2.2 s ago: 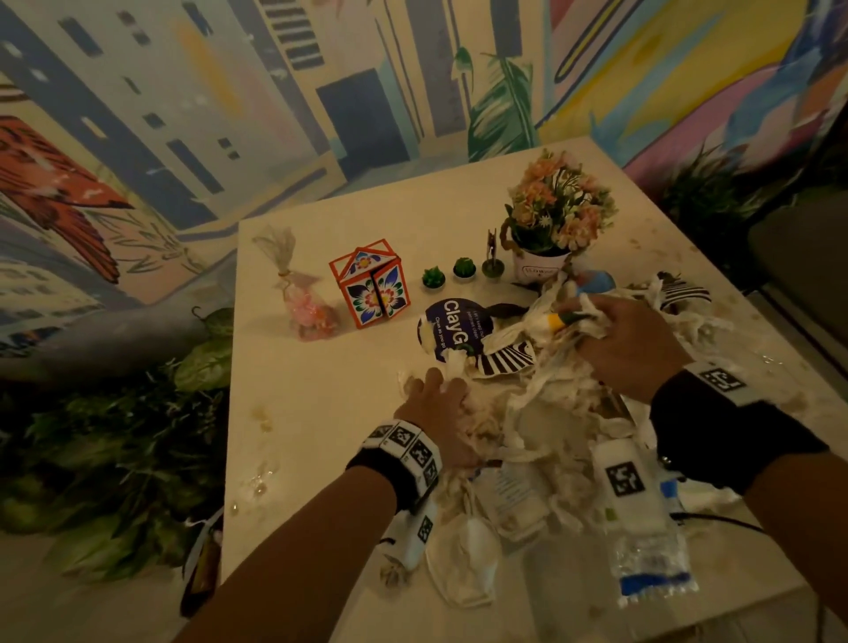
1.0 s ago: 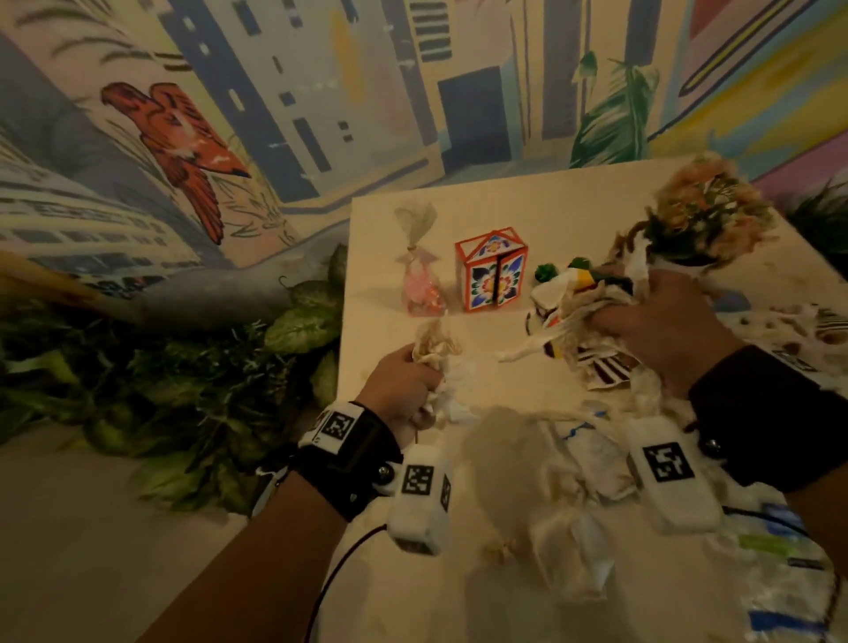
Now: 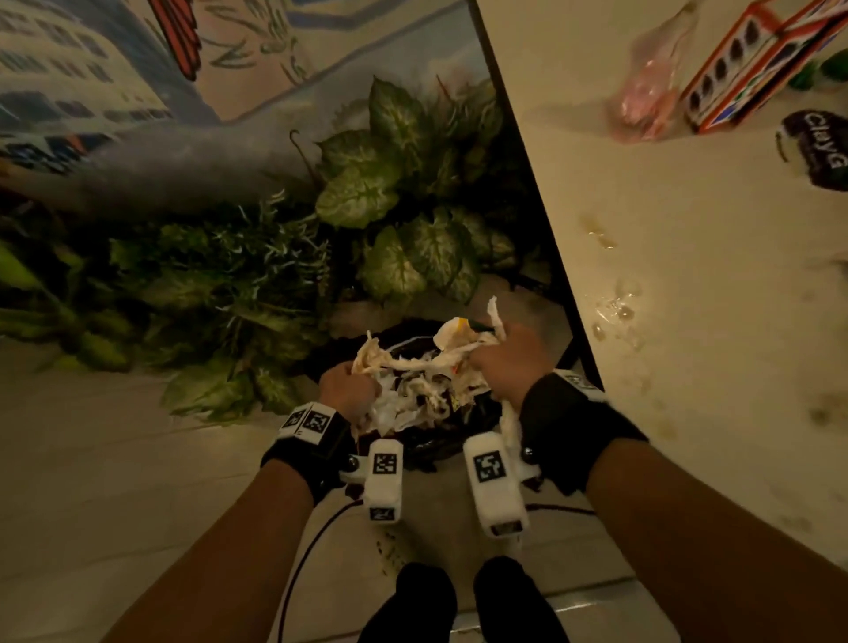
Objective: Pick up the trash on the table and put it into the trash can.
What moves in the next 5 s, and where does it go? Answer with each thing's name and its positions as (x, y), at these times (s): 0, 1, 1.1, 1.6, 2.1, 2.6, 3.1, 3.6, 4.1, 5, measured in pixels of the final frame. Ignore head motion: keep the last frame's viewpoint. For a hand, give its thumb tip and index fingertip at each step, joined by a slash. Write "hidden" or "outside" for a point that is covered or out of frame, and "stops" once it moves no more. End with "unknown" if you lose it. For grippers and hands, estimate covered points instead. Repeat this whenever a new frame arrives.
crumpled tissue wad: (374, 371) (404, 383) (403, 383) (388, 394) (388, 394) hidden hidden hidden hidden hidden
tissue bunch with yellow-and-white wrapper: (461, 347) (417, 372) (416, 375) (420, 387) stops
left hand: (373, 387)/(376, 371) (414, 391)/(397, 378) (419, 393)/(390, 371) (379, 399)/(383, 385) (379, 333)/(386, 325) (739, 263)/(762, 246) outside outside outside outside
right hand: (470, 353)/(462, 334) (418, 386)/(422, 361) (416, 388)/(422, 359) (408, 411)/(431, 371) (453, 447)/(450, 442) outside outside outside outside outside

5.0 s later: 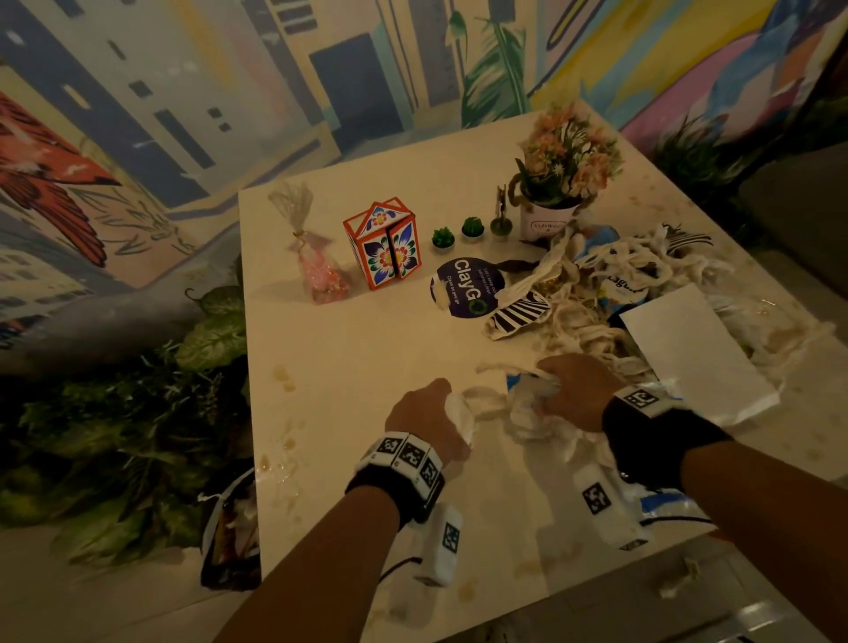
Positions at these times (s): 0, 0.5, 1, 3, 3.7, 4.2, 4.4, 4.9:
crushed white paper cup: (457, 415) (378, 360) (260, 383) (293, 521) (285, 517) stops
white-and-blue packet with tissue strips: (527, 398) (576, 332) (473, 341) (285, 499) (267, 497) stops
left hand: (467, 448)/(449, 406) (424, 394)/(386, 357) (292, 416)/(260, 381) (260, 514)/(245, 502) (155, 495)/(158, 494) (203, 438)/(205, 439) (303, 411)/(298, 409) (456, 347)/(447, 314)
right hand: (532, 401)/(537, 361) (570, 336)/(572, 314) (464, 336)/(465, 309) (289, 506)/(315, 485) (117, 531)/(122, 519) (394, 477)/(398, 471) (512, 417)/(518, 409) (597, 363)/(604, 355)

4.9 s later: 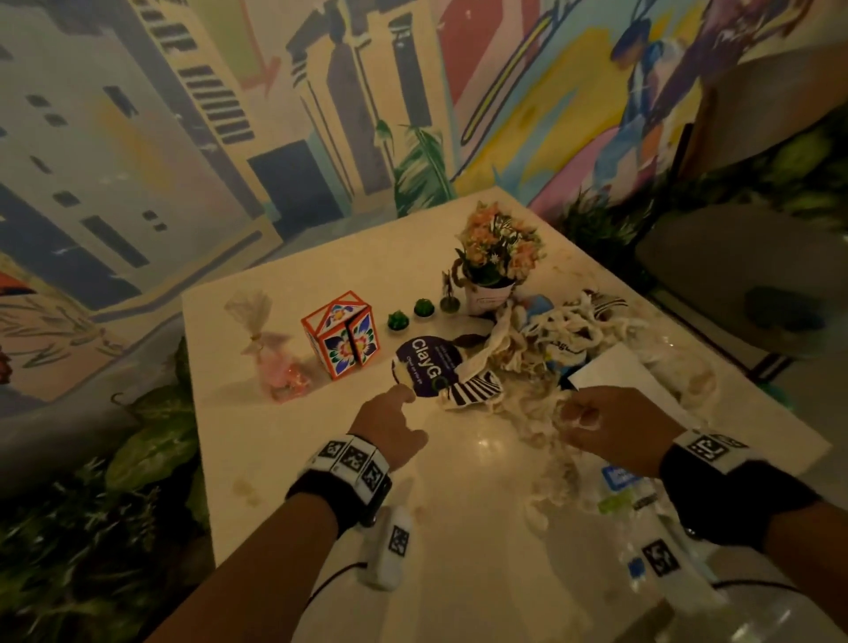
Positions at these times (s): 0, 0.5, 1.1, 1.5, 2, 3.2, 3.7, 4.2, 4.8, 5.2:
twisted tissue bunch with dark scrap: (490, 350) (490, 350) (504, 335) (490, 340) (459, 324) (243, 455) (11, 617) (117, 640) (223, 619) (232, 614)
crushed blue-and-red cup with tissues: (538, 308) (538, 308) (525, 321) (519, 329) (509, 300) (305, 249) outside (147, 586) (239, 629) (249, 624)
left hand: (428, 433)/(414, 399) (511, 354)/(454, 324) (535, 350)/(489, 329) (495, 357)/(482, 339) (467, 334)/(460, 319) (253, 482)/(252, 452) outside/(2, 630) outside (221, 636)/(205, 622) (241, 634)/(218, 614)
right hand: (561, 435)/(565, 424) (572, 323)/(578, 293) (526, 343)/(510, 303) (530, 349)/(506, 321) (513, 316)/(518, 302) (308, 278)/(305, 244) outside (132, 609)/(155, 586) (238, 634)/(246, 625) (241, 633)/(259, 612)

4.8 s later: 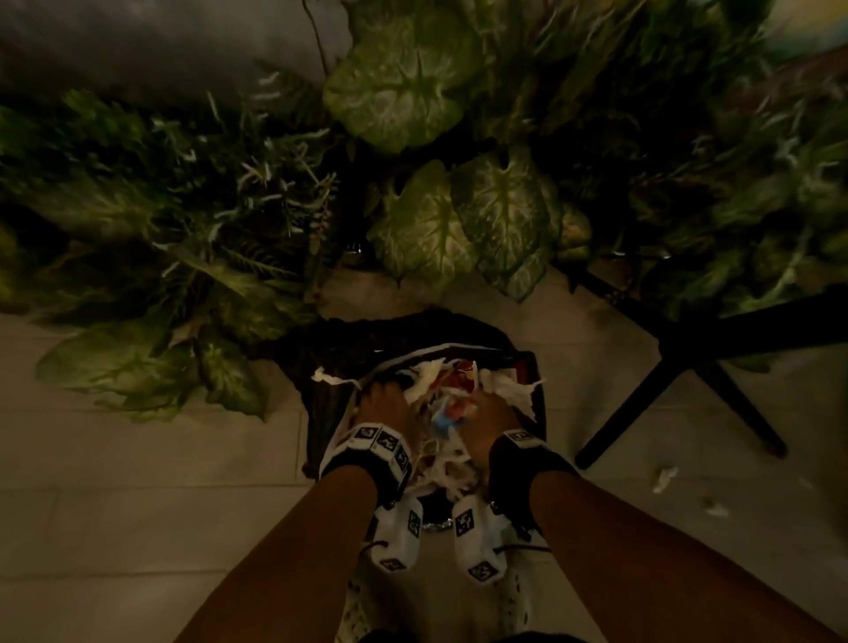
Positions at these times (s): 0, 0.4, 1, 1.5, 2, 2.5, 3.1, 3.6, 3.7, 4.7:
twisted tissue bunch with dark scrap: (419, 384) (425, 383) (411, 431) stops
crushed blue-and-red cup with tissues: (452, 412) (448, 407) (473, 415) stops
left hand: (420, 405)/(392, 376) (442, 416)/(403, 372) (376, 434)/(388, 428) unknown
right hand: (453, 418)/(455, 410) (441, 414)/(454, 397) (471, 503)/(460, 485) unknown

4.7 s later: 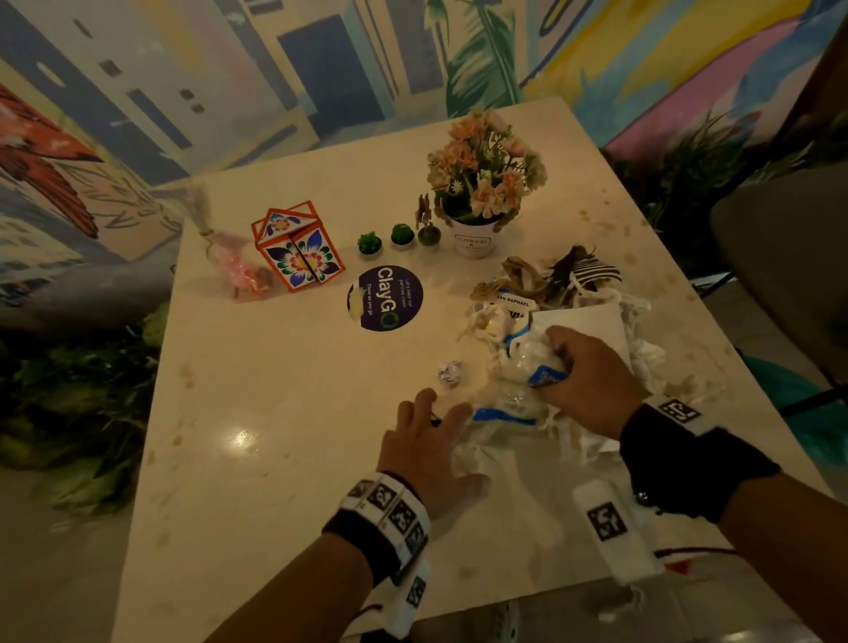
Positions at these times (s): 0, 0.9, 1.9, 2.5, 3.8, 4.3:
flattened zebra-striped cup with tissues: (437, 422) (335, 355) outside outside (218, 471) (130, 480)
clear plastic bag with blue label: (522, 382) (500, 298) (169, 367) outside (238, 474) (161, 476)
left hand: (488, 482)/(470, 412) (346, 351)/(354, 349) outside outside (218, 487)/(216, 461) (121, 487)/(130, 484)
right hand: (527, 388)/(527, 348) (511, 292)/(496, 258) (175, 367)/(158, 330) (13, 419)/outside (232, 479)/(255, 464) (138, 498)/(182, 468)

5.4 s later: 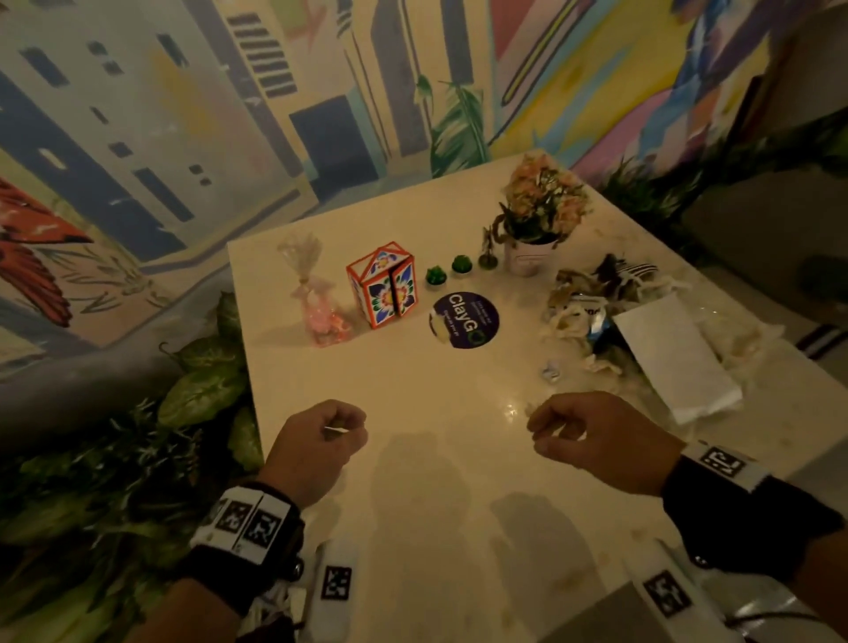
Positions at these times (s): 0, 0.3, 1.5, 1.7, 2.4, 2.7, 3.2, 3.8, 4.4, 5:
small blue-and-white milk carton with paper scraps: (587, 320) (587, 320) (587, 320) (590, 307) (535, 323) (533, 313) (522, 281) (396, 350) (102, 511) (93, 570)
flat white paper bag: (676, 358) (676, 358) (676, 358) (662, 358) (651, 291) (656, 252) (642, 190) (546, 217) (312, 426) (167, 463)
left hand: (362, 435)/(364, 425) (386, 395)/(388, 386) (597, 299)/(545, 283) (639, 293)/(570, 280) (573, 322)/(519, 305) (578, 316)/(518, 294) (566, 293)/(513, 262) (442, 358)/(387, 329) (133, 535)/(78, 500) (112, 579)/(67, 564)
right hand: (534, 448)/(532, 436) (551, 404)/(549, 394) (691, 363)/(666, 284) (676, 366)/(642, 297) (659, 292)/(650, 264) (662, 261)/(647, 227) (644, 186)/(628, 160) (555, 213)/(534, 184) (336, 409)/(304, 387) (202, 447)/(157, 433)

